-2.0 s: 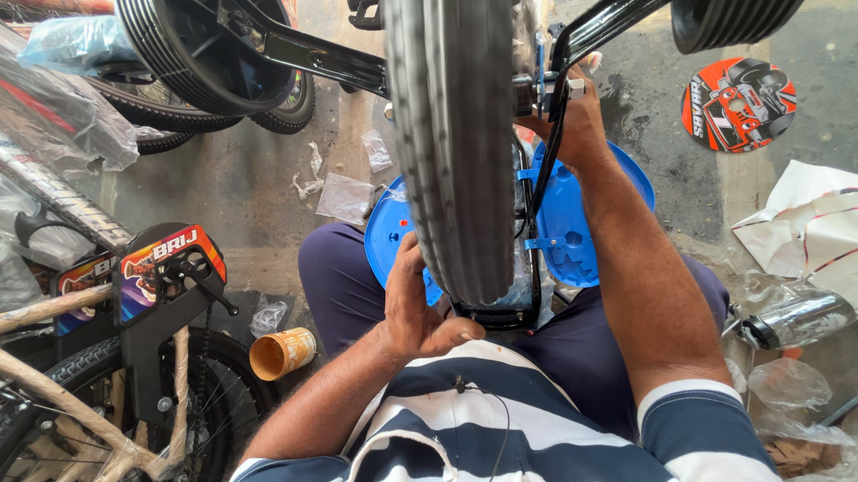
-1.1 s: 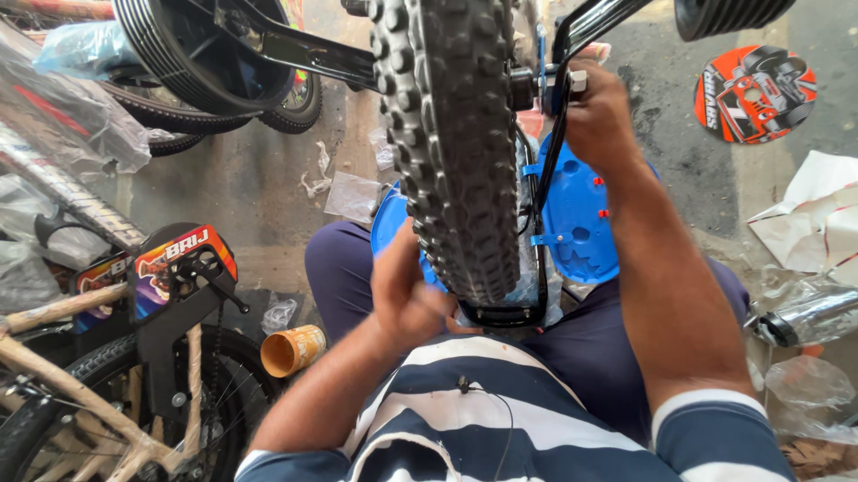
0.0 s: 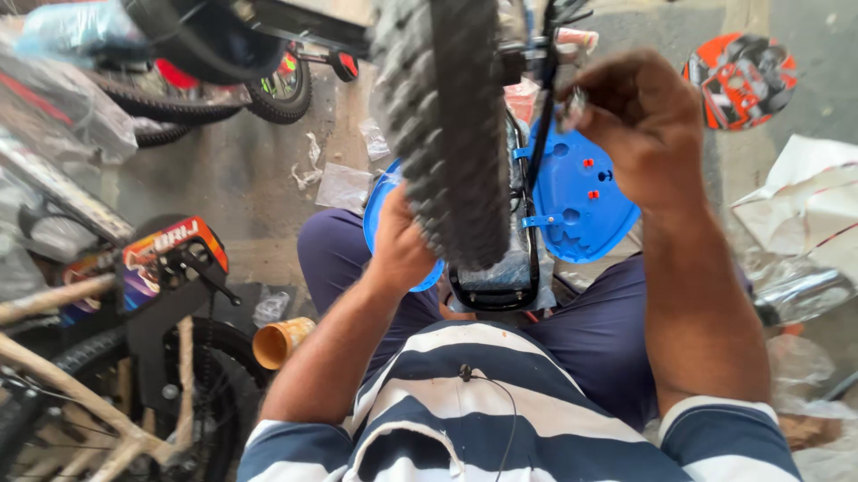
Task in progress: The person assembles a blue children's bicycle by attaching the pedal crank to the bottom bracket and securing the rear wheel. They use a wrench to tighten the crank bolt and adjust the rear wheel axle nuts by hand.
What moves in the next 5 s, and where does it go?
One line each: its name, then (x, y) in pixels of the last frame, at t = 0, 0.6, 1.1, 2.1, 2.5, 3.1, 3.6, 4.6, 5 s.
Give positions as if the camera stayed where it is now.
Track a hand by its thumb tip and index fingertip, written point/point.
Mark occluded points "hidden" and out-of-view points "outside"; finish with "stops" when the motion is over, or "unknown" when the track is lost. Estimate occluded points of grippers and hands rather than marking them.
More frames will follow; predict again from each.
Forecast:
black knobby-tired bicycle wheel: (442, 120) (510, 86) (536, 93) (536, 92) (535, 92) (505, 101) (550, 106) (556, 111) (564, 98)
round metal spoke wrench: (574, 106) (528, 162) (527, 166) (525, 164) (505, 164) (524, 172) (559, 158) (525, 176) (533, 158)
left hand: (456, 204)/(473, 185) (487, 266)/(456, 204) (486, 252)/(470, 203) (482, 250)/(467, 204) (484, 250)/(469, 204) (477, 261)/(451, 188) (497, 249)/(476, 193) stops
right hand: (571, 115)/(582, 94) (530, 149)/(531, 128) (533, 167)/(535, 135) (524, 154)/(528, 139) (505, 173)/(518, 141) (528, 161)/(536, 150) (554, 153)/(568, 133) (531, 172)/(530, 146) (532, 153)/(532, 137)

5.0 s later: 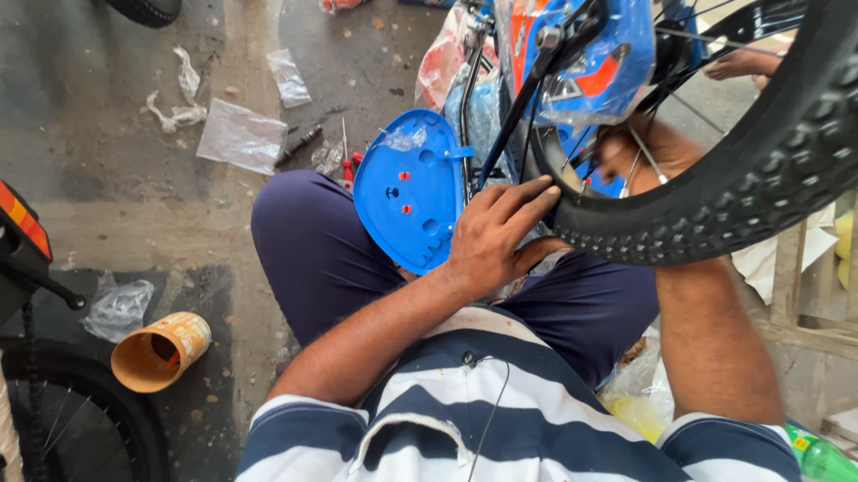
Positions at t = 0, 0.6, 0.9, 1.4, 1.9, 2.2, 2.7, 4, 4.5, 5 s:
black knobby-tired bicycle wheel: (697, 107) (697, 111) (695, 112) (693, 115) (691, 110) (691, 110) (713, 124) (675, 119) (667, 117) (649, 116)
round metal spoke wrench: (591, 147) (601, 162) (585, 162) (584, 165) (579, 164) (610, 136) hidden hidden hidden hidden
left hand: (562, 245)/(553, 186) (560, 245)/(550, 188) (559, 244)/(550, 187) (561, 247)/(552, 188) (544, 226)/(525, 169) (525, 146)/(499, 116) (524, 147)/(494, 134) (519, 147)/(488, 135) (519, 149)/(487, 135) (509, 151)/(476, 137)
right hand: (597, 143)/(588, 124) (613, 157)/(608, 134) (600, 160)/(599, 130) (584, 180)/(594, 143) (598, 150)/(593, 128) (640, 125)/(622, 113) (712, 253)/(743, 198) (670, 194)/(635, 185) (660, 142)/(647, 126) (615, 135)/(615, 109)

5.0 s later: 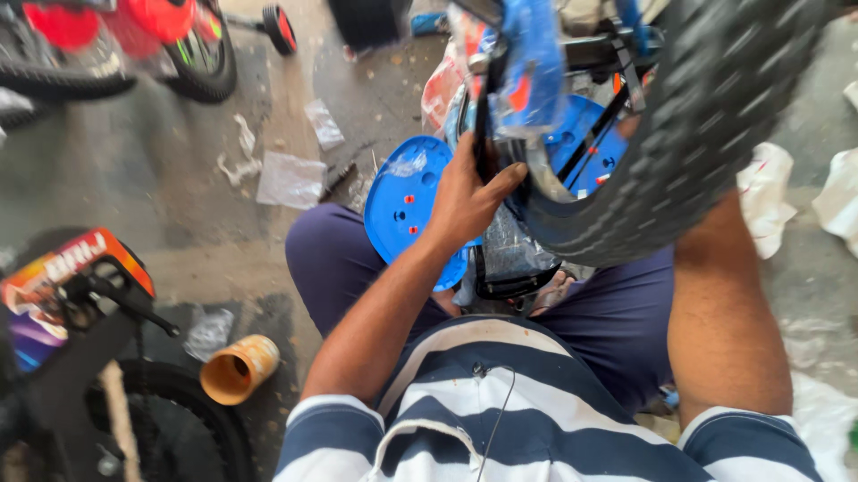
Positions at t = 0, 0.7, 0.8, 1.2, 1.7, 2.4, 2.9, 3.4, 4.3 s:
black knobby-tired bicycle wheel: (657, 114) (537, 76) (529, 75) (523, 73) (458, 84) (520, 75) (466, 77) (481, 71) (487, 86)
left hand: (523, 168)/(492, 160) (508, 107)/(483, 70) (504, 55)/(482, 1) (466, 88)/outside (440, 218)/(432, 163) (518, 260)/(488, 149) (480, 244)/(446, 163) (510, 277)/(464, 184) (534, 242)/(514, 181)
right hand: (635, 137)/(634, 110) (537, 162)/(558, 112) (530, 163)/(552, 102) (518, 165)/(541, 114) (513, 161)/(537, 120) (511, 165)/(533, 121) (515, 165)/(537, 117) (515, 163)/(538, 119) (509, 160)/(537, 126)

